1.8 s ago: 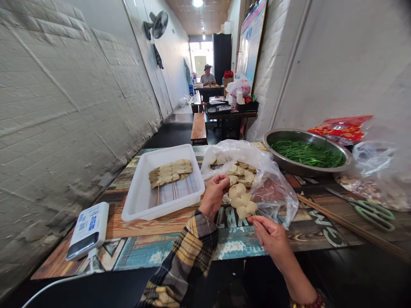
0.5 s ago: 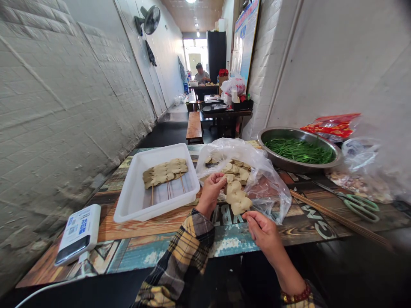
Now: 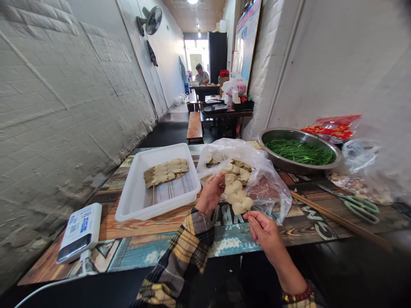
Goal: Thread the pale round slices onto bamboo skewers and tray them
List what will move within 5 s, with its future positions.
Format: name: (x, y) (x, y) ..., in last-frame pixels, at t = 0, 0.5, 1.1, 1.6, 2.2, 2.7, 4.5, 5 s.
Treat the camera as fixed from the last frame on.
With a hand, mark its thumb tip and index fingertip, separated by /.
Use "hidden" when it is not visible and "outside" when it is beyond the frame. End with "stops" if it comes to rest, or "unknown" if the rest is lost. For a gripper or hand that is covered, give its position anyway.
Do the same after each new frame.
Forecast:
skewer loaded with pale slices: (238, 198) (237, 198) (237, 197) (242, 194) (243, 192) (238, 190) hidden (148, 177)
left hand: (225, 173)/(227, 175) (230, 178)/(228, 183) (232, 178)/(230, 183) (235, 181)/(233, 180) (240, 182)/(240, 182) (234, 181)/(235, 181) (236, 183)/(237, 191) unknown
right hand: (248, 216)/(243, 219) (247, 217)/(242, 220) (247, 216)/(242, 219) (251, 210)/(245, 213) (250, 207)/(243, 210) (249, 213)/(244, 211) unknown

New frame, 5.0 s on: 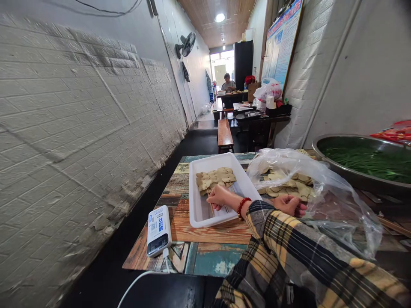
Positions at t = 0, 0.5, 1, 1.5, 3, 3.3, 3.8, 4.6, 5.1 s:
bundle of bamboo skewers: (395, 228) (395, 228) (395, 228) outside outside outside (380, 260) outside outside
right hand: (209, 202)/(212, 207) (227, 206)/(225, 206) (391, 219)/(374, 212) outside/(409, 218) (371, 264)/(375, 268) (379, 275)/(383, 278) (392, 265)/(393, 265) (389, 211)/(373, 201) (354, 180)/(335, 189)

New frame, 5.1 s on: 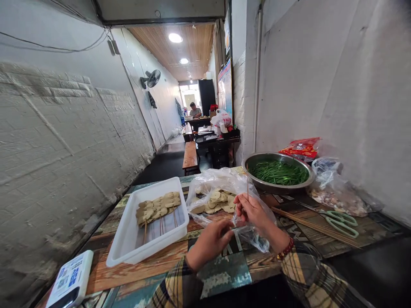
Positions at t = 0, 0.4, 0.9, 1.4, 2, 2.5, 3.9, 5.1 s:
single bamboo skewer: (247, 195) (241, 179) (246, 178) (246, 177) (245, 178) (239, 177) (226, 198) (226, 195)
left hand: (232, 234)/(235, 233) (212, 177)/(214, 168) (216, 185)/(217, 176) (233, 192)/(229, 186) (219, 184)/(224, 180) (215, 199)/(216, 191) (218, 212)/(219, 199) (217, 209)/(219, 205)
right hand: (239, 196)/(234, 204) (239, 181)/(233, 176) (245, 181)/(239, 179) (246, 181)/(239, 179) (246, 181)/(239, 180) (242, 184)/(236, 181) (225, 204)/(218, 204) (224, 207)/(222, 207)

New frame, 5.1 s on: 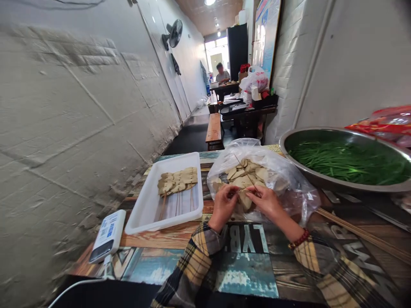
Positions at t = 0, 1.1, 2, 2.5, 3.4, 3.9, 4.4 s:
single bamboo skewer: (251, 180) (259, 181) (257, 251) (261, 259) (262, 252) stops
pale round slice: (245, 199) (242, 198) (237, 189) (238, 190) stops
left hand: (238, 195)/(240, 191) (248, 198)/(247, 199) (236, 192)/(235, 188) (240, 196)/(239, 188) stops
right hand: (247, 194)/(244, 193) (255, 185)/(247, 182) (252, 246)/(249, 226) (251, 236)/(247, 223) (250, 231)/(245, 215) stops

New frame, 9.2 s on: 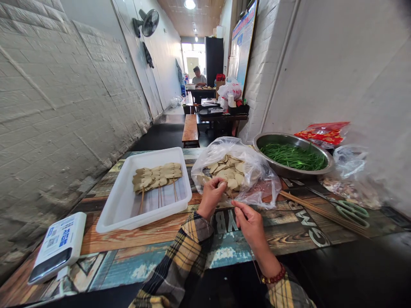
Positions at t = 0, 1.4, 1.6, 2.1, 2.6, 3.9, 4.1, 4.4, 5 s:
single bamboo skewer: (243, 227) (242, 226) (242, 226) (244, 220) (249, 219) (240, 222) stops
pale round slice: (227, 184) (227, 183) (228, 185) (235, 190) (242, 191) (232, 197) stops
pale round slice: hidden hidden hidden hidden (227, 187) (222, 178) stops
left hand: (228, 183)/(227, 186) (229, 180)/(229, 183) (231, 181)/(230, 185) (239, 187)/(238, 193) (222, 178)/(224, 178) (219, 179)/(217, 180) (219, 177)/(216, 176) (222, 179)/(217, 175) (224, 180)/(217, 177)
right hand: (235, 208)/(230, 203) (234, 207)/(229, 205) (234, 207)/(229, 207) (238, 204)/(233, 205) (244, 203)/(239, 202) (236, 208)/(231, 209) stops

